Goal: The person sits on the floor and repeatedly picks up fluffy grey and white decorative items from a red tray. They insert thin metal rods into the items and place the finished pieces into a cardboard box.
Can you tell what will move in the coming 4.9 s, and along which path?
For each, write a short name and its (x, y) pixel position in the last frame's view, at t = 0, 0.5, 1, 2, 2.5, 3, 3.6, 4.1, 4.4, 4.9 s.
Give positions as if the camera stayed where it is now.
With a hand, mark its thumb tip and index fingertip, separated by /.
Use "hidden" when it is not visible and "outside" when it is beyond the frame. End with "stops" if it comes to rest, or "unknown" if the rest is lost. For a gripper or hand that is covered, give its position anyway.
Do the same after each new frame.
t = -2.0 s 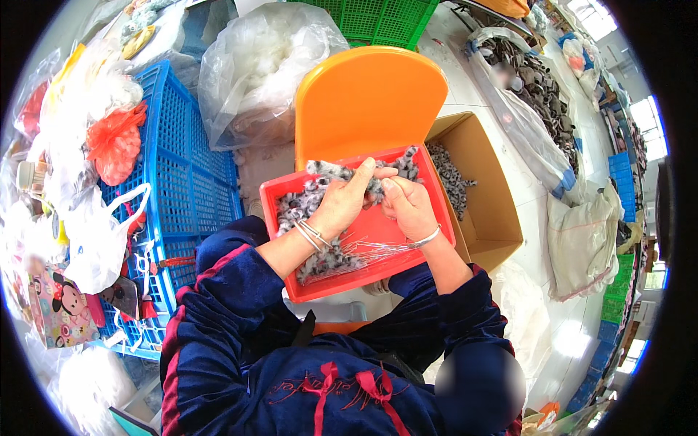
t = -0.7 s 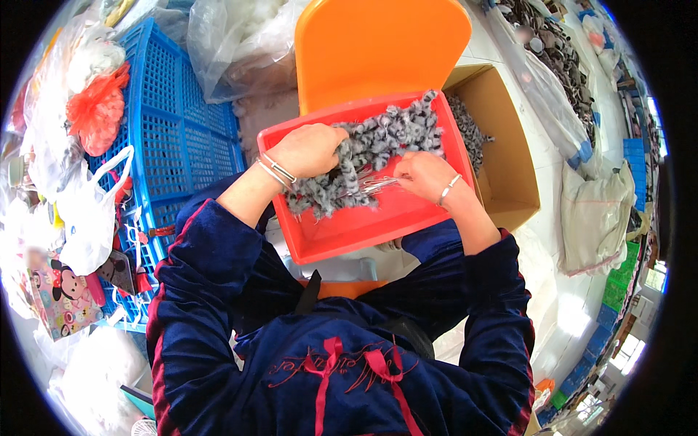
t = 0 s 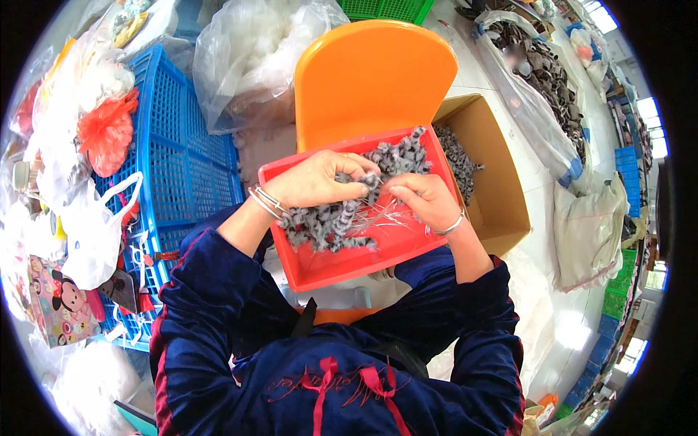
fluffy grey and white tail: (351, 203) (372, 182) (364, 192) (364, 190) (364, 187) (366, 187) (361, 192) stops
thin metal rod: (387, 205) (388, 173) (414, 167) (382, 180) (386, 172) (386, 169) (384, 177) (389, 183) (383, 191) (383, 187)
left hand: (362, 193)/(359, 191) (382, 180)/(375, 196) (378, 171)/(382, 188) (374, 185)/(376, 188) (372, 168)/(380, 167) (375, 165)/(379, 172) (375, 176)/(377, 180) (371, 181)/(373, 181) (378, 193)/(379, 195) (377, 190)/(379, 191)
right hand: (394, 187)/(389, 189) (400, 168)/(389, 168) (451, 143)/(439, 142) (393, 182)/(391, 174) (396, 179)/(400, 179) (393, 178)/(400, 181) (392, 182)/(399, 183) (403, 189)/(406, 188) (392, 196)/(393, 192) (393, 189)/(394, 188)

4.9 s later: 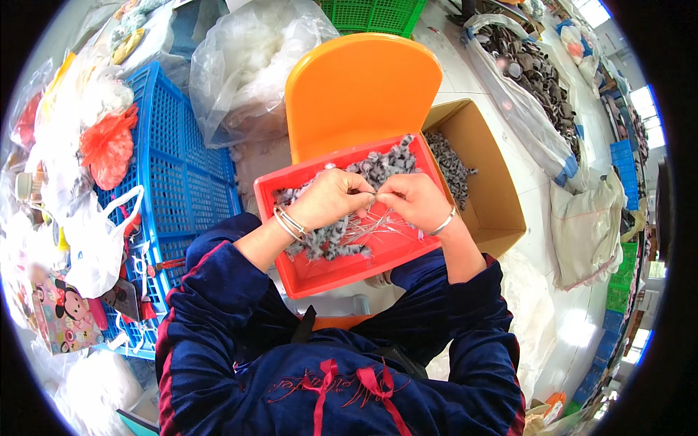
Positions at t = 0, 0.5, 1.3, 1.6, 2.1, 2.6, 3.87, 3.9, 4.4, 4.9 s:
fluffy grey and white tail: (353, 205) (346, 212) (354, 209) (358, 203) (363, 198) (368, 197) (378, 178) (378, 179) (377, 187) (375, 188)
left hand: (369, 199)/(371, 199) (360, 193)/(353, 201) (365, 200)/(357, 209) (365, 193)/(362, 204) (368, 190)/(365, 195) (371, 181)/(365, 192) (377, 178)/(378, 193) (377, 178)/(378, 194) (378, 182)/(376, 200) (373, 174)/(373, 190)
right hand: (384, 197)/(386, 196) (404, 187)/(403, 189) (381, 195)/(379, 196) (390, 187)/(390, 189) (381, 190)/(382, 192) (382, 182)/(385, 182) (389, 163)/(384, 172) (389, 164)/(383, 172) (383, 171)/(381, 178) (385, 171)/(384, 180)

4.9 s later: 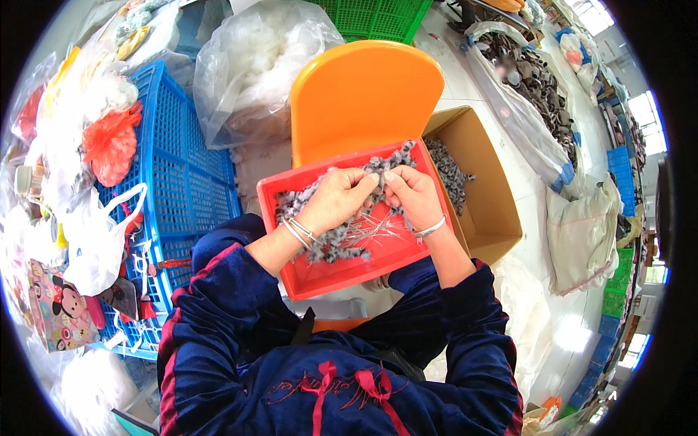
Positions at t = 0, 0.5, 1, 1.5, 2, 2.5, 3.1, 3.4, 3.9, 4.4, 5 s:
fluffy grey and white tail: (376, 192) (375, 194) (379, 194) (455, 154) hidden hidden hidden hidden hidden hidden hidden
fluffy grey and white tail: hidden hidden hidden hidden (341, 241) (347, 212) (347, 203) (351, 206) (356, 173) (356, 163) (365, 152)
thin metal rod: hidden hidden hidden hidden hidden (372, 213) (378, 200) (373, 200) (377, 179) (382, 177) (376, 180)
left hand: (375, 179)/(374, 194) (375, 177)/(373, 196) (373, 190)/(371, 213) (362, 174)/(365, 188) (349, 231)/(334, 226) (357, 206)/(359, 208) (360, 197)/(357, 204) (363, 197)/(365, 201) (339, 145)/(355, 147) (340, 144)/(351, 145) (368, 185)/(363, 192)
right hand: (387, 176)/(385, 185) (383, 181)/(380, 188) (388, 181)/(390, 194) (483, 155)/(471, 168) (380, 228)/(383, 223) (393, 213)/(391, 212) (398, 205)/(397, 206) (386, 205)/(381, 205) (379, 186)/(371, 197) (373, 191)/(379, 202) (371, 194)/(377, 196)

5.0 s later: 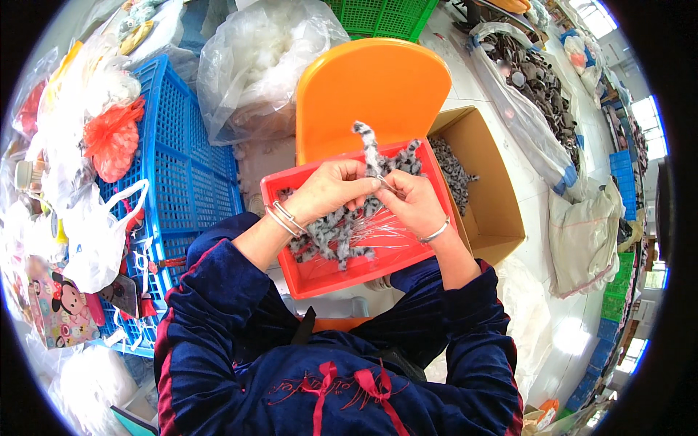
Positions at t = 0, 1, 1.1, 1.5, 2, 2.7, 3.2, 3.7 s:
fluffy grey and white tail: (371, 150) (358, 142) (359, 142) (352, 136) (345, 150) (340, 163) (350, 186) (348, 165)
left hand: (374, 184)/(368, 191) (369, 172)/(368, 179) (370, 174)/(369, 181) (366, 166)/(364, 173) (374, 177)/(370, 186) (378, 176)/(376, 182) (383, 178)/(382, 182) (373, 152)/(393, 167)
right hand: (376, 193)/(382, 195) (389, 187)/(396, 190) (389, 188)/(395, 191) (389, 182)/(387, 191) (388, 186)/(386, 193) (394, 181)/(393, 187) (389, 179)/(394, 185) (407, 161)/(392, 186)

